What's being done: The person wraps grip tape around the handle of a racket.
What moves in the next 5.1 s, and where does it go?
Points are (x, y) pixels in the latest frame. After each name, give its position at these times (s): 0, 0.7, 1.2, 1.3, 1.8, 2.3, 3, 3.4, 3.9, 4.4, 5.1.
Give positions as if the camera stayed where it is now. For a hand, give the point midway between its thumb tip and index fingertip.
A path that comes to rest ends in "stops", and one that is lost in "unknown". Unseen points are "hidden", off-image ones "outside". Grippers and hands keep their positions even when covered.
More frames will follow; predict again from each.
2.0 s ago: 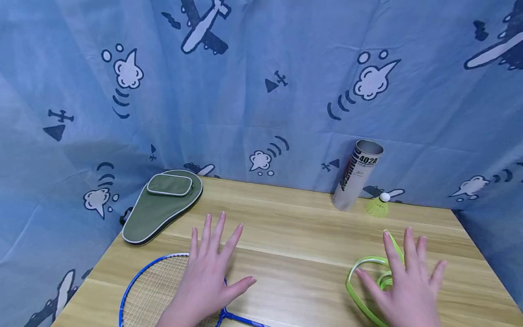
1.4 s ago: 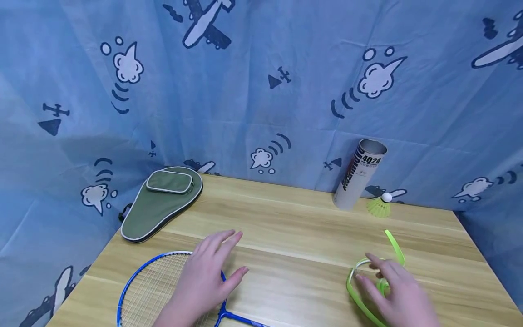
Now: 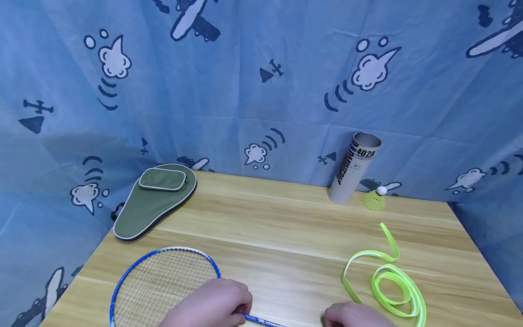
blue and white badminton racket: (244, 316) (224, 272) (225, 228) (224, 220) (224, 209) (223, 206) (198, 205) (194, 205) (191, 207) (198, 202) (201, 197)
neon green grip tape: (388, 279) (388, 279) (388, 279) (388, 279) (388, 279) (388, 279) (388, 279) (388, 279) (382, 278) (376, 267) (347, 240)
left hand: (249, 316) (233, 269) (235, 232) (241, 227) (273, 224) (295, 233) (286, 229) (285, 227) (285, 230) (297, 229) (305, 229)
right hand: outside (357, 301) (359, 255) (357, 247) (341, 236) (359, 230) (405, 258) (398, 280) (394, 280) (395, 260) (358, 241)

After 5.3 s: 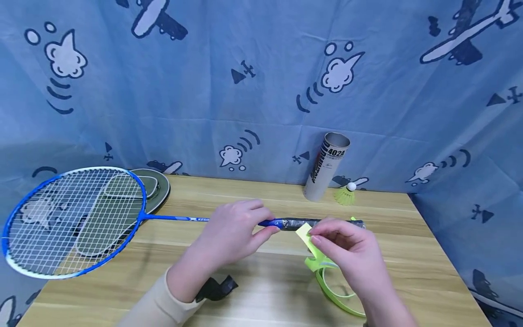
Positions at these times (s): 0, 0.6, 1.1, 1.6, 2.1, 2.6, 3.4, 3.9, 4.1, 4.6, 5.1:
blue and white badminton racket: (173, 218) (169, 221) (165, 224) (165, 224) (164, 225) (167, 225) (158, 222) (160, 223) (161, 222) (163, 218) (164, 223)
neon green grip tape: (320, 262) (298, 253) (291, 256) (287, 254) (283, 250) (281, 256) (282, 250) (286, 249) (286, 249) (283, 251) (280, 243)
right hand: (319, 234) (299, 227) (298, 228) (298, 234) (297, 226) (292, 233) (297, 232) (297, 227) (298, 227) (297, 229) (294, 233)

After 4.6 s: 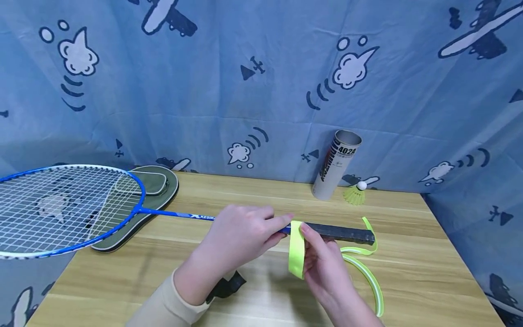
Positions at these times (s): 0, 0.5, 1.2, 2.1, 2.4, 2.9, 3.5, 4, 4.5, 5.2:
blue and white badminton racket: (172, 213) (172, 218) (167, 223) (165, 232) (163, 228) (165, 227) (168, 203) (169, 204) (167, 205) (163, 204)
neon green grip tape: (297, 250) (293, 242) (292, 237) (293, 239) (292, 239) (290, 240) (300, 233) (301, 225) (301, 218) (298, 217)
left hand: (297, 226) (296, 225) (292, 222) (291, 232) (285, 236) (285, 239) (246, 207) (238, 204) (235, 205) (231, 205)
right hand: (307, 228) (305, 233) (296, 236) (296, 238) (296, 240) (295, 231) (307, 218) (304, 216) (301, 216) (301, 224)

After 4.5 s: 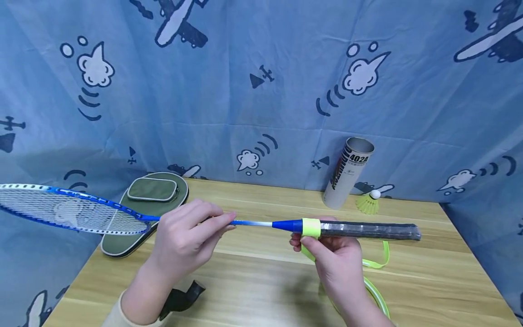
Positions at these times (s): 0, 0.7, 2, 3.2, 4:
neon green grip tape: (311, 233) (308, 231) (321, 228) stops
left hand: (244, 220) (240, 219) (233, 212) (236, 217) (236, 218)
right hand: (311, 230) (311, 238) (326, 236) stops

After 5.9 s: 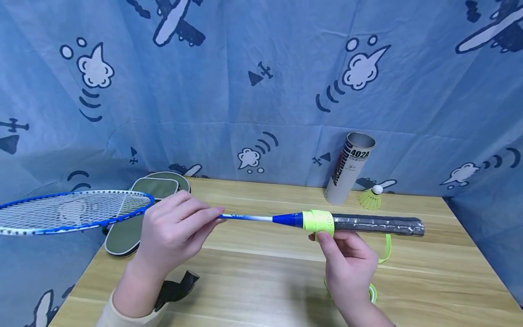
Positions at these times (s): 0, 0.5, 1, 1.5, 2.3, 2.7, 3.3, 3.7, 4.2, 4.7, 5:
right hand: (327, 233) (333, 233) (333, 231) (336, 233) (337, 232) stops

